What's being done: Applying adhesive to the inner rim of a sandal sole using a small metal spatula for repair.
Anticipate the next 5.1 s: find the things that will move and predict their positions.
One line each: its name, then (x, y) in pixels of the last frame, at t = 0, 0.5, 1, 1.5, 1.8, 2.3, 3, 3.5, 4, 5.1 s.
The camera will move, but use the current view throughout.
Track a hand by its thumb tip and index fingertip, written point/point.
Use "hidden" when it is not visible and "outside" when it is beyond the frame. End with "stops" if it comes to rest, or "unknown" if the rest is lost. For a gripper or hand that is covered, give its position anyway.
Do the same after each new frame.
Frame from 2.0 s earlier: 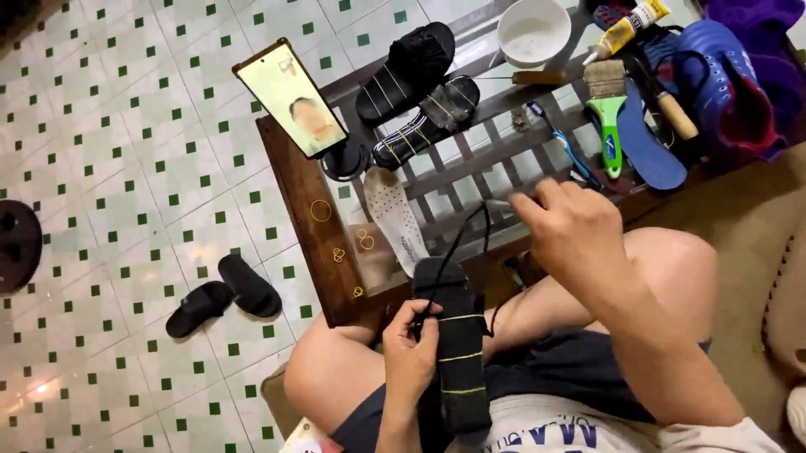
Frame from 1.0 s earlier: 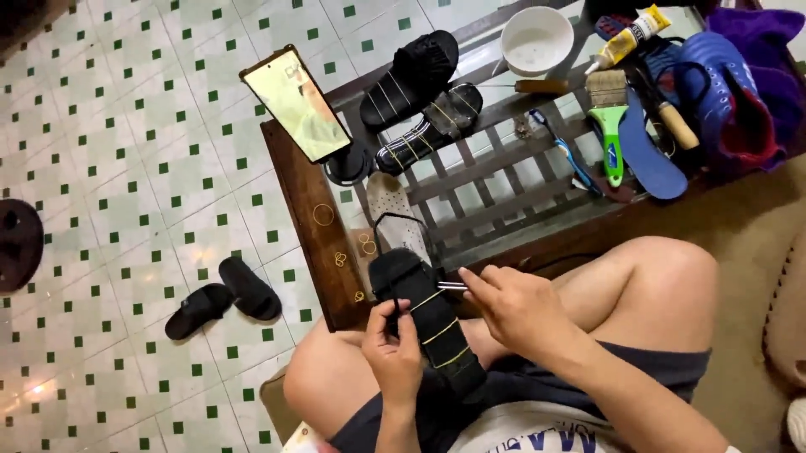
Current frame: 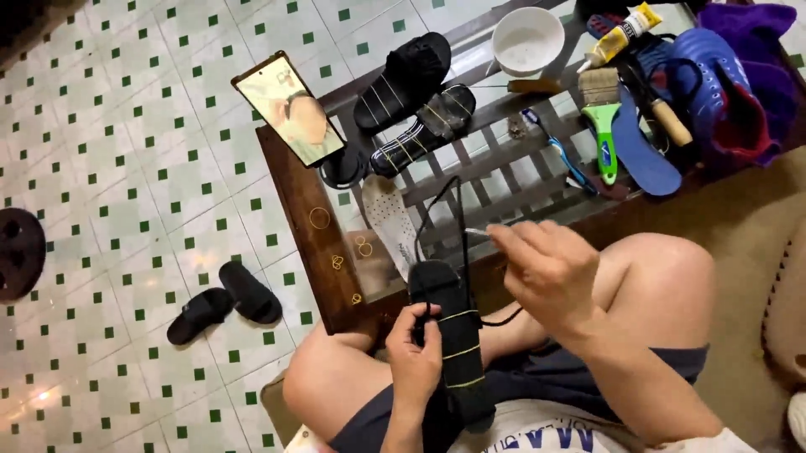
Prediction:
black sandal with yellow rubber bands: (453, 342) (438, 334) (433, 327) (436, 326) (447, 339) (452, 357) (439, 338) (446, 335) (435, 330) (435, 323)
small metal tweezer-like tool: (479, 232) (509, 210) (459, 282) (453, 287) (475, 245) (613, 126) (668, 184) (762, 188) (695, 242) hidden
long black lace: (457, 195) (462, 211) (416, 234) (416, 235) (462, 236) (578, 153) (568, 180) (653, 234) (612, 261) (560, 267)
left hand: (433, 326)/(436, 311) (409, 319)/(408, 303) (403, 317)/(398, 303) (409, 317)/(405, 303) (421, 324)/(422, 310) (432, 339)/(433, 323) (417, 324)/(420, 307) (417, 321)/(418, 310) (405, 319)/(405, 306) (403, 309)/(402, 295)
right hand: (515, 246)/(492, 224) (532, 218)/(525, 199) (477, 293)/(469, 269) (472, 290)/(465, 279) (509, 251)/(492, 247) (629, 142)/(613, 124) (692, 198)/(691, 185) (765, 204)/(756, 202) (711, 250)/(703, 248) unknown

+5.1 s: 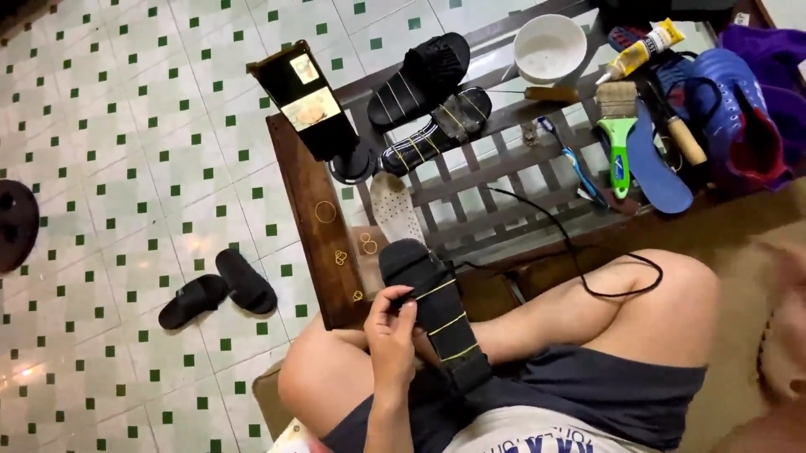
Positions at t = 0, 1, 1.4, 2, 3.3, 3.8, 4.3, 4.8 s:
black sandal with yellow rubber bands: (443, 322) (464, 337) (456, 319) (456, 317) (458, 324) (463, 330) (464, 338) (467, 341)
small metal tweezer-like tool: hidden (444, 297) (463, 323) (471, 357) (463, 333) (461, 340) (469, 343) (483, 346)
left hand: (412, 306)/(412, 292) (450, 324)/(419, 279) (443, 317)/(409, 275) (443, 326)/(416, 270) (444, 330)/(422, 273) (447, 335)/(428, 276) (448, 337)/(434, 280) (447, 326)/(430, 288)

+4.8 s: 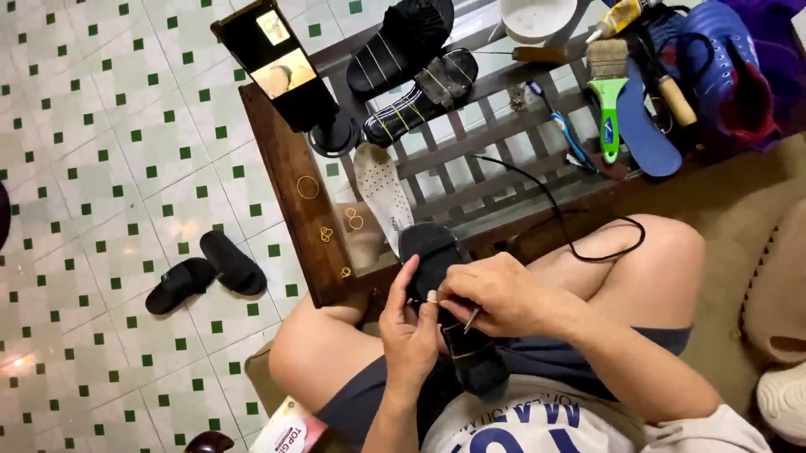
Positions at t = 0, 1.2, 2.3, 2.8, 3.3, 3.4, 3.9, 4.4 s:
black sandal with yellow rubber bands: (456, 315) (461, 320) (467, 333) (463, 322) (461, 323) (462, 330) (461, 327) (445, 312)
small metal tweezer-like tool: (472, 318) (455, 301) (463, 331) (464, 298) (462, 312) (477, 305) (463, 292) (483, 262)
long black lace: (569, 243) (569, 243) (569, 243) (569, 243) (569, 243) (569, 243) (559, 224) (574, 188)
left hand: (435, 300)/(417, 262) (445, 309)/(434, 271) (450, 318)/(447, 271) (448, 311)/(436, 267) (446, 298)/(433, 261) (450, 300)/(437, 262) (449, 304)/(442, 265) (423, 288)/(408, 262)
right hand: (453, 306)/(450, 299) (464, 308)/(454, 297) (458, 311)/(459, 296) (477, 302)/(455, 282) (454, 289)/(439, 271) (452, 287)/(440, 276) (466, 263)/(455, 248) (488, 270)/(484, 258)

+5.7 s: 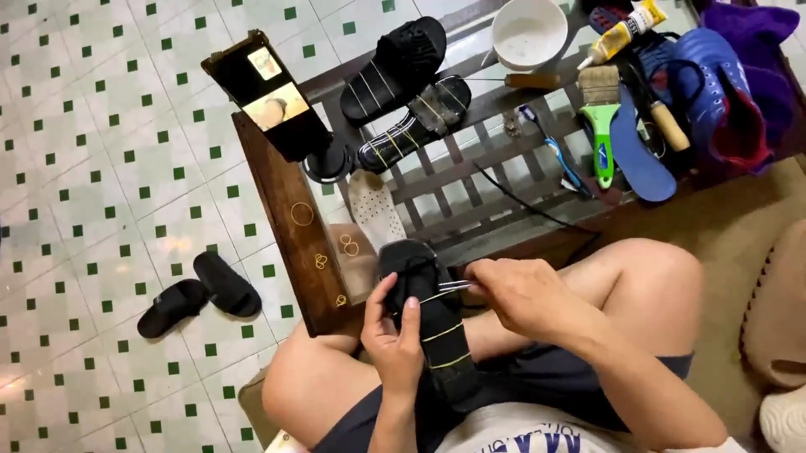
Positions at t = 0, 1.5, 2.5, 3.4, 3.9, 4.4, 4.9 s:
black sandal with yellow rubber bands: (437, 325) (436, 333) (441, 342) (437, 333) (442, 343) (437, 350) (413, 331)
small metal tweezer-like tool: (458, 286) (461, 294) (491, 237) (455, 273) (490, 214) (554, 146) (487, 250)
long black lace: (542, 214) (535, 211) (450, 220) (442, 240) (474, 209) (511, 168) (469, 196)
left hand: (413, 306)/(397, 279) (415, 310)/(398, 281) (419, 316)/(405, 289) (415, 312)/(400, 286) (424, 320)/(412, 293) (421, 326)/(412, 297) (386, 310)/(367, 285)
right hand: (474, 290)/(474, 279) (484, 300)/(479, 289) (524, 250)/(515, 242) (482, 280)/(471, 270) (526, 220)/(511, 209) (577, 167)/(572, 156) (523, 271)/(504, 241)

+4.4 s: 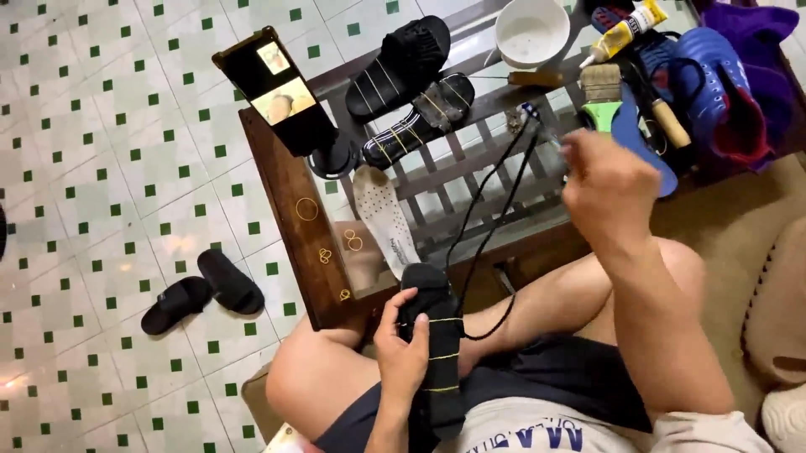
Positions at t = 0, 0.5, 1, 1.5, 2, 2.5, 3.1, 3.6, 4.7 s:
black sandal with yellow rubber bands: (440, 345) (416, 325) (417, 321) (426, 325) (438, 336) (435, 328) (447, 324) (457, 329) (455, 328)
small metal tweezer-like tool: (557, 142) (490, 245) (436, 284) (446, 267) (556, 144) (526, 240) (446, 278) (434, 271) (436, 262)
long black lace: (514, 164) (472, 191) (467, 190) (468, 191) (513, 154) (500, 163) (498, 193) stops
left hand: (423, 320)/(415, 291) (389, 305)/(370, 279) (392, 306)/(374, 284) (402, 308)/(385, 284) (420, 317)/(408, 289) (423, 313)/(398, 281) (431, 324)/(404, 274) (442, 323)/(415, 274) (435, 320)/(413, 271)
right hand: (580, 163)/(574, 152) (525, 266)/(506, 236) (456, 295)/(449, 275) (472, 272)/(462, 265) (580, 168)/(567, 151) (552, 257)/(546, 242) (446, 296)/(443, 289) (439, 290)/(446, 288) (437, 299)/(431, 245)

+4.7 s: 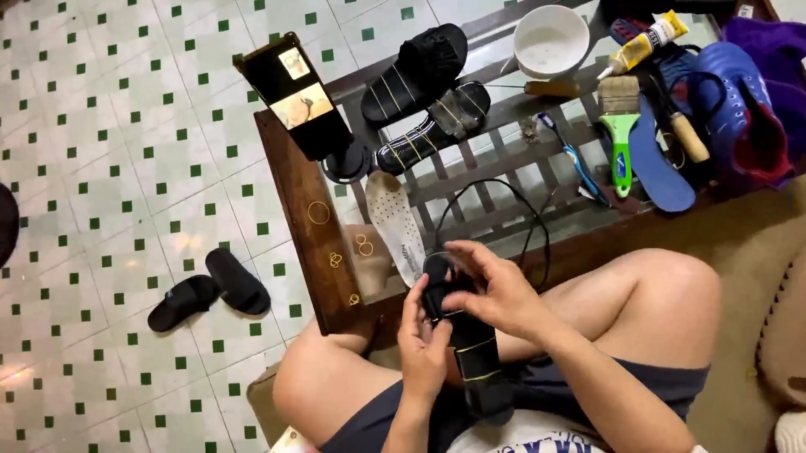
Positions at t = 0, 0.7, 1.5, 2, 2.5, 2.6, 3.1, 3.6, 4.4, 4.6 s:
small metal tweezer-like tool: (451, 268) (470, 250) (481, 272) (469, 281) (452, 311) (450, 312) (452, 328) (458, 372) (471, 374) (470, 348)
left hand: (448, 326)/(427, 277) (449, 327)/(429, 276) (438, 339)/(418, 289) (440, 341)/(420, 290) (446, 341)/(426, 290) (447, 340)/(426, 290) (444, 337)/(416, 286) stops
right hand: (450, 305)/(446, 251) (473, 263)/(466, 233) (499, 275)/(486, 265) (490, 290)/(471, 281) (469, 307)/(459, 298) (470, 312)/(459, 298) (468, 327)/(458, 316) (468, 355)/(454, 341) (469, 354)/(458, 342) (483, 333)/(458, 316)

